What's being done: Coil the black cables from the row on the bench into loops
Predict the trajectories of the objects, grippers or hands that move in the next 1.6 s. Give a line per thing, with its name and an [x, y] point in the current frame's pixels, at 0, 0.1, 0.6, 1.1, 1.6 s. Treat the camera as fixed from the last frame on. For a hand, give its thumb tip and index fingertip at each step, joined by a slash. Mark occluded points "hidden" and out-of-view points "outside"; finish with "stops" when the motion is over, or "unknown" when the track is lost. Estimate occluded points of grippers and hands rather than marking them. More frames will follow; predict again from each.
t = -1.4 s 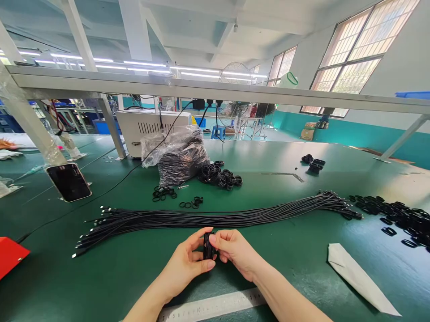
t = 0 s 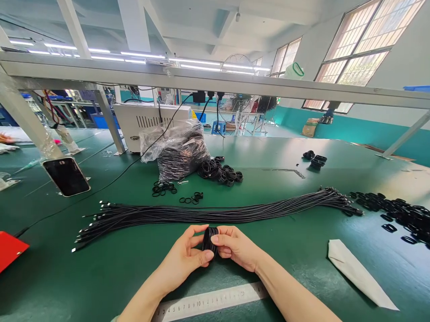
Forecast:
left hand: [213, 252]/[209, 227] [212, 248]/[209, 227] [210, 248]/[208, 229] [213, 253]/[209, 231] [205, 237]/[205, 224]
right hand: [214, 237]/[216, 241] [213, 236]/[218, 242] [211, 239]/[216, 244] [211, 243]/[215, 250] [206, 259]/[211, 213]

